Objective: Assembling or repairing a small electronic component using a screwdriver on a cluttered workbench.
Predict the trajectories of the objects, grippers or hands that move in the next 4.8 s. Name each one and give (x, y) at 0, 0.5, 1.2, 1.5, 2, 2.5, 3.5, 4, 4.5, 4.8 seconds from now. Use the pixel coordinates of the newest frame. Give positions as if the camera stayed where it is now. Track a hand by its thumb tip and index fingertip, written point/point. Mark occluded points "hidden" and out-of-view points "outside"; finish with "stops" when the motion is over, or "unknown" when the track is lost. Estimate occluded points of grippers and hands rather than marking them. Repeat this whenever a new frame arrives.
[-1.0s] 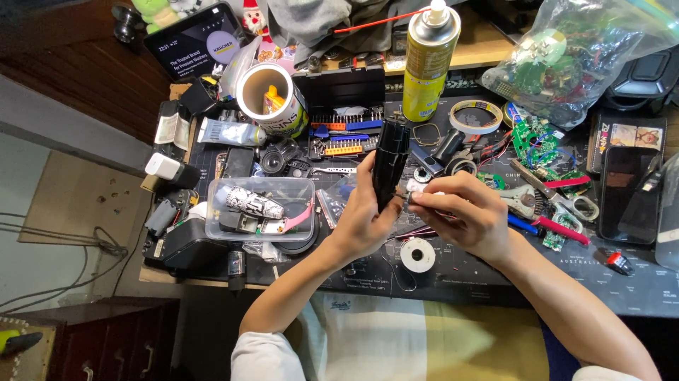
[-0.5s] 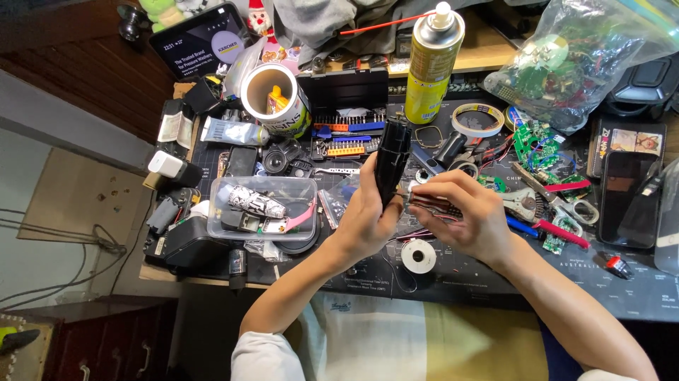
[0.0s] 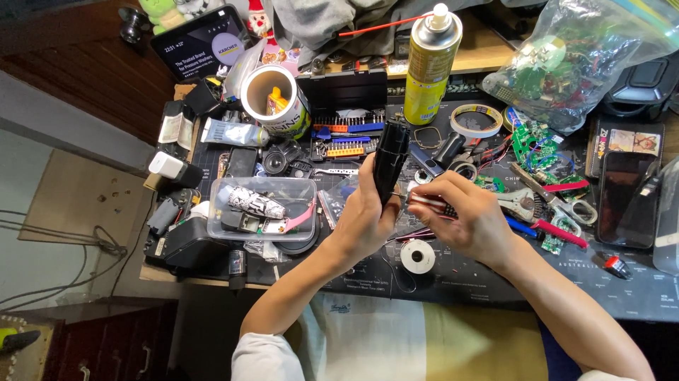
black hair clipper body: (389, 162) (389, 162) (391, 162) (391, 162) (392, 162) (391, 162) (391, 163) (376, 170) (372, 170) (368, 168)
small red precision screwdriver: (429, 204) (425, 204) (426, 204) (424, 203) (425, 204) (423, 204) (427, 206) (423, 209) (415, 214) (417, 216)
left hand: (393, 203)/(380, 154) (395, 204)/(383, 156) (393, 206)/(381, 156) (394, 204)/(381, 155) (392, 206)/(380, 156) (392, 207)/(380, 156) (394, 206)/(377, 155) (388, 201)/(372, 156) (384, 198)/(368, 165) (376, 198)/(360, 166)
right hand: (411, 207)/(413, 191) (414, 210)/(416, 192) (408, 209)/(415, 191) (411, 204)/(414, 194) (411, 210)/(414, 193) (410, 206)/(415, 195) (411, 211)/(415, 194) (415, 211)/(417, 197) (420, 222)/(418, 213) (415, 227)/(419, 207)

